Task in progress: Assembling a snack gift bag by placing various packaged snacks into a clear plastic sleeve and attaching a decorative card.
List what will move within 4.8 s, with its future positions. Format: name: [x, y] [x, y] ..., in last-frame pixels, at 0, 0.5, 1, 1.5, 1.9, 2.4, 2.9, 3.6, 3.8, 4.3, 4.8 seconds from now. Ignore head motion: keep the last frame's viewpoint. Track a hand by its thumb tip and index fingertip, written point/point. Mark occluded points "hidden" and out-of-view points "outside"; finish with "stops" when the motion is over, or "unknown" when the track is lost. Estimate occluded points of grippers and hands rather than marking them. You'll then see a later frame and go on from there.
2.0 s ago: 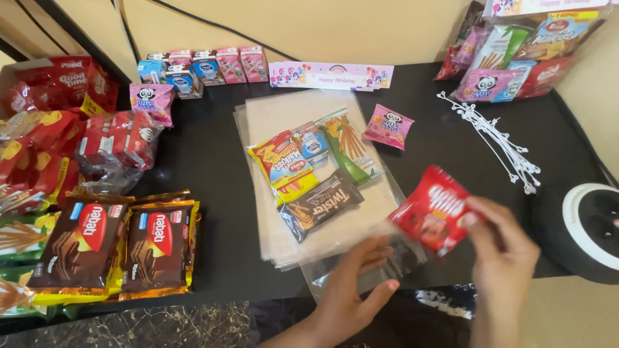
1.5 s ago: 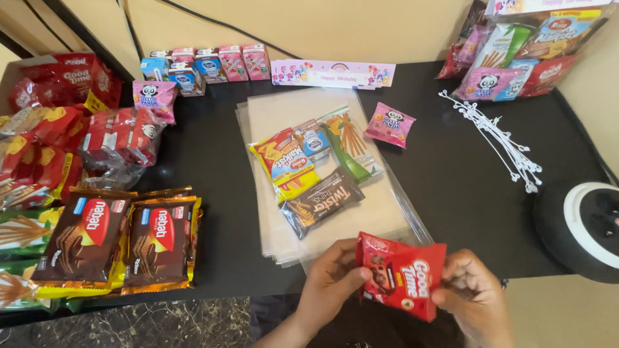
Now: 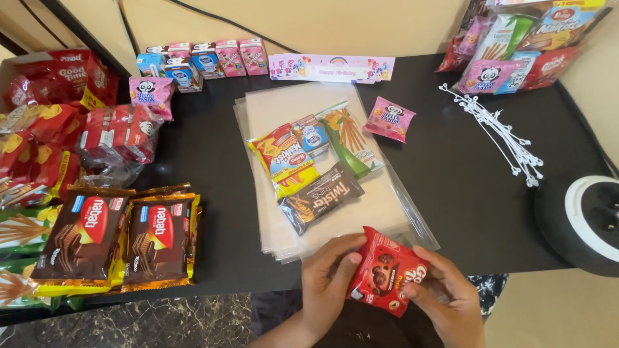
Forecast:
red Good Time cookie packet: [387, 274] [392, 277] [398, 305] [454, 178] [448, 166] stops
pink Hello Panda packet: [389, 119] [389, 119] [389, 119] [389, 119] [389, 119] [404, 125] [382, 233] [390, 265] [384, 262] [378, 260] [382, 269]
left hand: [357, 255]/[362, 241] [379, 274]/[383, 243] [395, 306]/[402, 277] [375, 293]/[379, 268] [361, 278]/[364, 265] [351, 258]/[357, 244] [363, 244]/[361, 203] [383, 256]/[387, 220] [375, 252]/[381, 233] [362, 247]/[379, 233] [385, 320]/[384, 242]
right hand: [413, 290]/[417, 252] [401, 295]/[408, 253] [404, 324]/[393, 267] [458, 192]/[479, 159] [398, 154]/[400, 114] [408, 143]/[418, 112] [378, 291]/[402, 222] [388, 304]/[385, 300] [379, 302]/[376, 298] [370, 287]/[371, 286] [377, 287]/[389, 265]

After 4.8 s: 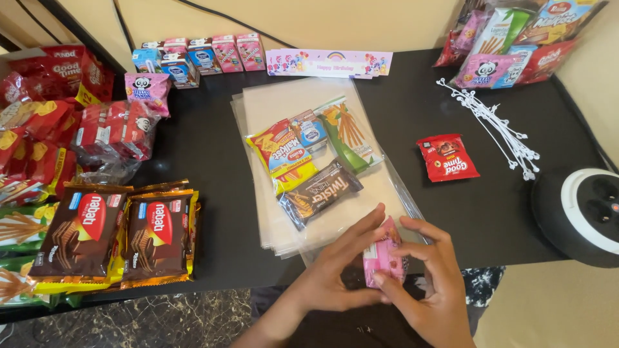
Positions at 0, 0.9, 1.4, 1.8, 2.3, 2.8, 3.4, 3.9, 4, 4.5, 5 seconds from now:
pink Hello Panda packet: [383, 256] [385, 253] [385, 272] [378, 269] [383, 269] [385, 273] [386, 273] [397, 287] [395, 289] [387, 302] [382, 304]
left hand: [387, 307]/[386, 230] [372, 265]/[384, 230] [361, 253]/[384, 233] [363, 247]/[387, 225] [358, 255]/[383, 232] [356, 259]/[383, 229] [356, 255]/[381, 223] [368, 261]/[395, 260] [366, 261]/[394, 262] [361, 265]/[384, 274] [360, 266]/[377, 278]
right hand: [378, 275]/[390, 253] [370, 264]/[383, 224] [378, 322]/[383, 238] [375, 272]/[374, 258] [379, 276]/[363, 270] [377, 269]/[360, 274] [380, 308]/[389, 266] [421, 261]/[413, 240] [415, 264]/[409, 244] [417, 274]/[409, 264] [410, 269]/[405, 265]

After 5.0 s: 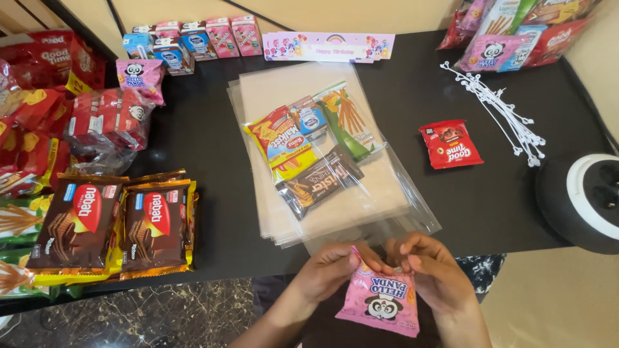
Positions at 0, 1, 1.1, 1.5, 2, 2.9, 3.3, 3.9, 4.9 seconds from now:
pink Hello Panda packet: [381, 296] [378, 277] [382, 272] [388, 281] [395, 301] [392, 277] [399, 289] [407, 308] [420, 294]
left hand: [359, 259]/[376, 270] [353, 245]/[372, 250] [353, 245]/[371, 249] [361, 260]/[379, 263] [375, 282]/[385, 262] [371, 241]/[369, 244] [383, 254]/[380, 263] [398, 269]/[399, 272] [369, 258]/[401, 238]
right hand: [410, 260]/[404, 256] [416, 262]/[403, 244] [410, 273]/[404, 237] [406, 270]/[408, 244] [410, 292]/[402, 273] [377, 315]/[386, 241] [391, 310]/[384, 256] [400, 340]/[387, 274] [409, 317]/[409, 274]

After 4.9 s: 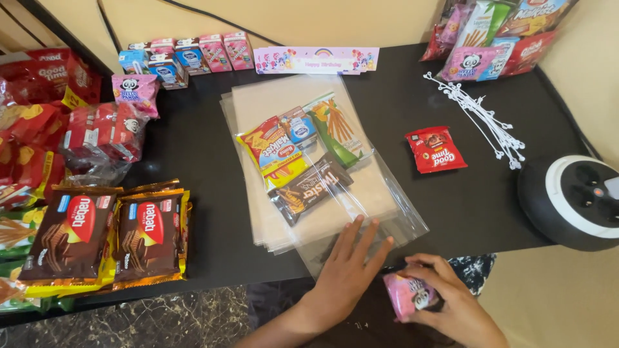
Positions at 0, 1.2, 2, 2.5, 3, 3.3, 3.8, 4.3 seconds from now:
pink Hello Panda packet: [411, 295] [349, 204] [333, 170] [331, 157] [331, 148] [329, 144] [325, 136] [324, 130]
clear plastic sleeve holding snacks: [325, 184] [323, 184] [316, 181] [315, 179] [319, 179] [323, 178] [325, 176] [320, 171]
left hand: [360, 260]/[389, 239] [367, 255]/[366, 252] [369, 254]/[364, 259] [365, 252]/[366, 246] [367, 245]/[370, 241] [368, 243]/[366, 249] [370, 248]/[372, 247] [376, 248]/[375, 250]
right hand: [401, 319]/[400, 276] [340, 215]/[345, 189] [318, 173]/[339, 156] [319, 163]/[337, 144] [318, 154]/[337, 140] [321, 151]/[335, 134] [311, 146]/[332, 112] [328, 143]/[330, 114]

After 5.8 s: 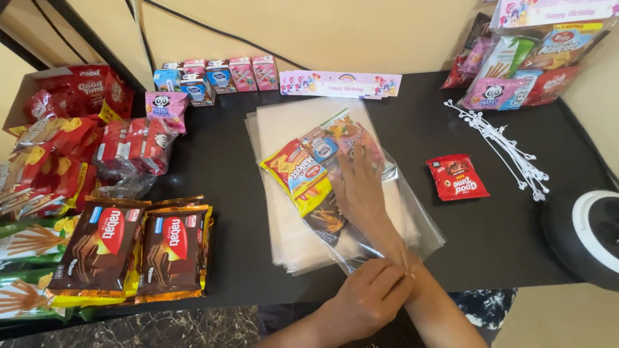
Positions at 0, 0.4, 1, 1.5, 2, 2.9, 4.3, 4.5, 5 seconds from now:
pink Hello Panda packet: [356, 145] [353, 140] [353, 139] [348, 133] [343, 128] [351, 147] stops
clear plastic sleeve holding snacks: [349, 197] [348, 195] [352, 196] [352, 193] [353, 195] [351, 200] [350, 212] stops
left hand: [410, 277]/[405, 280] [412, 280]/[407, 282] [416, 264]/[424, 251] [425, 261]/[426, 258] [425, 262]/[426, 261] [413, 277]/[422, 266] [398, 319]/[408, 297] [398, 318]/[409, 297] [401, 315]/[408, 297]
right hand: [332, 172]/[337, 151] [331, 164]/[336, 145] [335, 165]/[344, 140] [328, 160]/[341, 136] [322, 154]/[334, 132] [350, 228]/[339, 210] [417, 338]/[406, 330] [467, 270]/[456, 258] [434, 191]/[449, 162]

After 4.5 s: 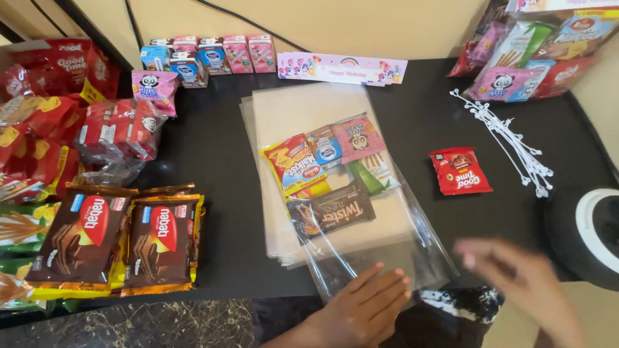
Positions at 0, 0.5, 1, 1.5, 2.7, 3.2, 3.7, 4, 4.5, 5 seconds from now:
red Good Time cookie packet: [459, 171] [455, 169] [456, 325] [386, 254] [341, 180] [349, 184] stops
left hand: [398, 317]/[410, 295] [401, 313]/[408, 295] [403, 310]/[412, 293] [402, 314]/[412, 289] [398, 308]/[407, 291] [397, 307]/[408, 290] [399, 311]/[407, 292] [401, 323]/[406, 291] [354, 234]/[343, 197] [354, 236]/[343, 199]
right hand: [468, 267]/[457, 254] [437, 184]/[454, 154] [405, 271]/[416, 254] [391, 295]/[386, 253] [335, 196]/[338, 168] [330, 226]/[334, 194] [325, 222]/[331, 223] [335, 238]/[337, 207] [351, 238]/[350, 209] [360, 239]/[351, 205]

